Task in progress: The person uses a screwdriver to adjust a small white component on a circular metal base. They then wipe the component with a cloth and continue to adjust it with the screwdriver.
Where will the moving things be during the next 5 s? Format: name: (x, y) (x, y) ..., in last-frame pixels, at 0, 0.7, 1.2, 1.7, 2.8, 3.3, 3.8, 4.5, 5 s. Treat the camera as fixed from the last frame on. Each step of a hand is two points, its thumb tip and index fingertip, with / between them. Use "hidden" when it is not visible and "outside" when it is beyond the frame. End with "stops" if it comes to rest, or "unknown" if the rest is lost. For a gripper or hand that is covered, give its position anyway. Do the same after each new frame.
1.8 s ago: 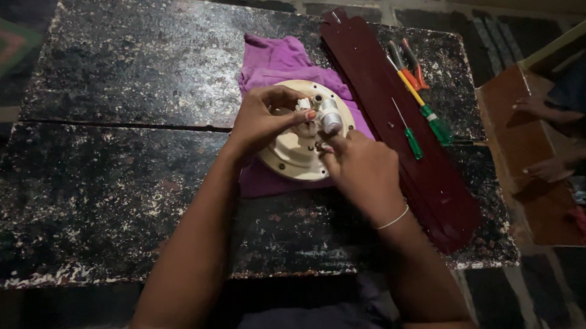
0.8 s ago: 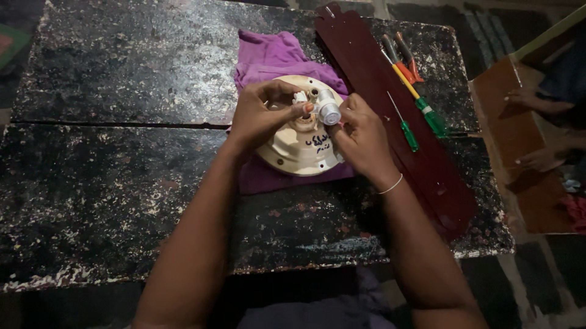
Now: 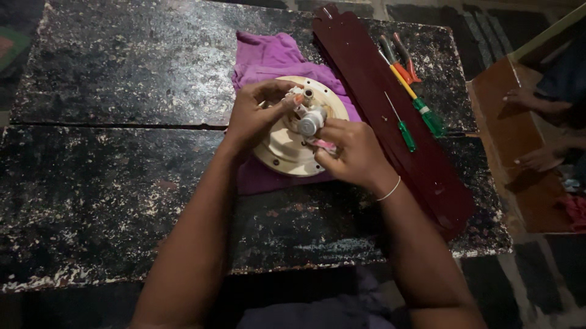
white and pink rag: (323, 144) (340, 121) (344, 123) (344, 116) (330, 129) (339, 122) (360, 129) (383, 204) (383, 204)
left hand: (299, 102)/(295, 90) (298, 108)/(298, 93) (293, 113)/(297, 96) (288, 99)/(290, 88) (290, 96)/(290, 92) (292, 97)/(291, 91) (292, 102)/(292, 96) (293, 122)/(296, 97) (303, 114)/(315, 88)
right hand: (317, 152)/(315, 137) (336, 127)/(334, 115) (337, 123)/(346, 122) (339, 113)/(340, 105) (329, 130)/(322, 123) (327, 118)/(323, 107) (341, 127)/(338, 124) (308, 151)/(321, 102) (320, 137)/(324, 105)

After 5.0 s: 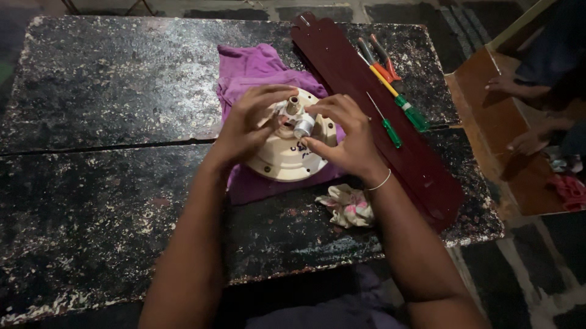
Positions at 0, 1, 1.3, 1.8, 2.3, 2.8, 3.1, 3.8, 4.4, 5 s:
silver capacitor with white connector: (296, 122) (301, 118) (301, 122) (298, 120) (298, 120) (299, 120) (299, 117) (299, 113) stops
small green screwdriver: (385, 122) (385, 122) (385, 122) (385, 122) (385, 122) (381, 116) (378, 112) (380, 106) (342, 122) (308, 128)
left hand: (287, 120)/(296, 94) (287, 130)/(286, 101) (284, 135)/(287, 102) (287, 135)/(285, 103) (280, 136)/(283, 107) (282, 133)/(283, 107) (281, 130)/(283, 107) (282, 121)/(281, 101) stops
right hand: (304, 141)/(306, 110) (310, 132)/(307, 104) (316, 140)/(307, 110) (358, 107)/(368, 94) (390, 129)/(395, 122) (387, 101)/(391, 100) (369, 117)/(376, 108) (370, 112)/(375, 107) (323, 115)/(326, 113) (302, 129)/(299, 128)

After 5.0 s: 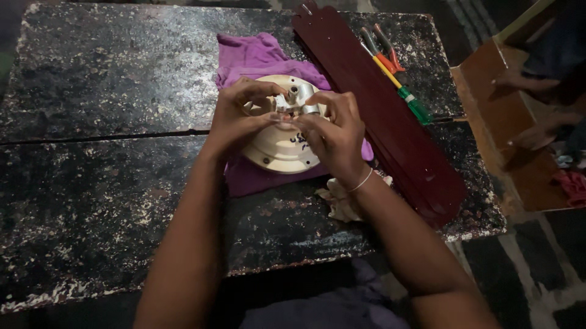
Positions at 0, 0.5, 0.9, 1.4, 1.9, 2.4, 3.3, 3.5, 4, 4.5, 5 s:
small green screwdriver: (308, 120) (299, 119) (296, 118) (298, 122) (307, 119) (305, 124) (328, 99) (332, 153) (322, 161) (320, 159) (319, 154)
right hand: (302, 122)/(299, 120) (300, 116)/(295, 112) (302, 119)/(297, 114) (297, 117)/(295, 114) (300, 114)/(300, 109) (300, 119)/(299, 113) (335, 107)/(328, 112) (322, 151)/(328, 148) (312, 166)/(317, 162) (311, 161)/(325, 166) (311, 159)/(317, 158)

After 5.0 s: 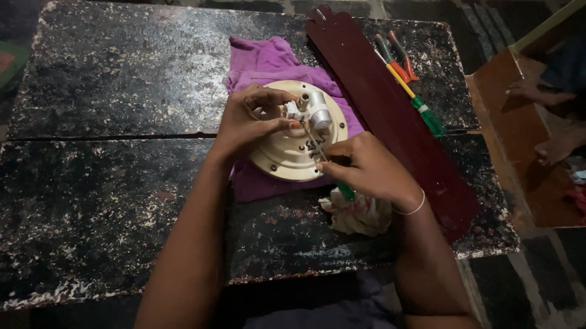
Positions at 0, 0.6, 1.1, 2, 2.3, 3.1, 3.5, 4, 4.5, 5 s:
small green screwdriver: (330, 165) (331, 164) (332, 162) (334, 154) (336, 156) (352, 121) (353, 150) (341, 147) stops
right hand: (320, 167)/(326, 166) (321, 165)/(321, 160) (325, 161)/(325, 159) (328, 154)/(327, 160) (329, 154)/(327, 160) (348, 125)/(348, 102) (357, 153)/(359, 152) (341, 152)/(344, 147) (338, 153)/(340, 148) (338, 158)/(339, 148)

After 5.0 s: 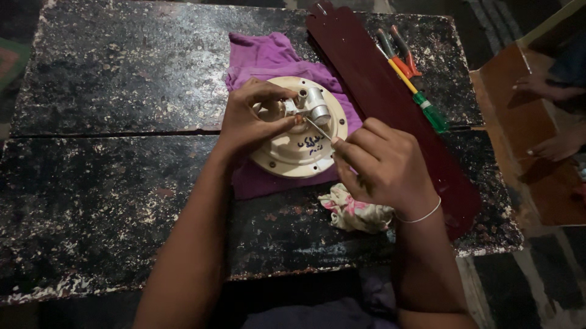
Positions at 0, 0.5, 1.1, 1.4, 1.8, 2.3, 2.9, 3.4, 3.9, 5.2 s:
small green screwdriver: (337, 143) (335, 144) (344, 143) (338, 139) (337, 142) (347, 136) (342, 135) (343, 139) (344, 140) (339, 139)
right hand: (339, 154)/(339, 144) (333, 149)/(341, 148) (327, 156)/(336, 140) (332, 149)/(334, 138) (330, 150)/(336, 140) (340, 142)/(346, 129) (339, 141)/(343, 135) (340, 143)/(344, 137) (337, 143)/(341, 139) (336, 144)/(340, 140)

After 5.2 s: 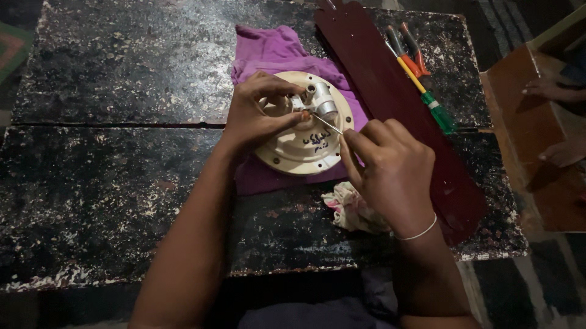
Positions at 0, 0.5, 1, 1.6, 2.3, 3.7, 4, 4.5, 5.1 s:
small green screwdriver: (347, 136) (346, 136) (346, 139) (339, 141) (333, 147) stops
right hand: (343, 142)/(348, 137) (340, 140)/(346, 135) (340, 141)/(344, 134) (334, 151)/(338, 139) (328, 154)/(331, 141) (333, 152)/(337, 146) (333, 154)/(337, 145) (331, 152)/(335, 144) (332, 148)/(337, 143)

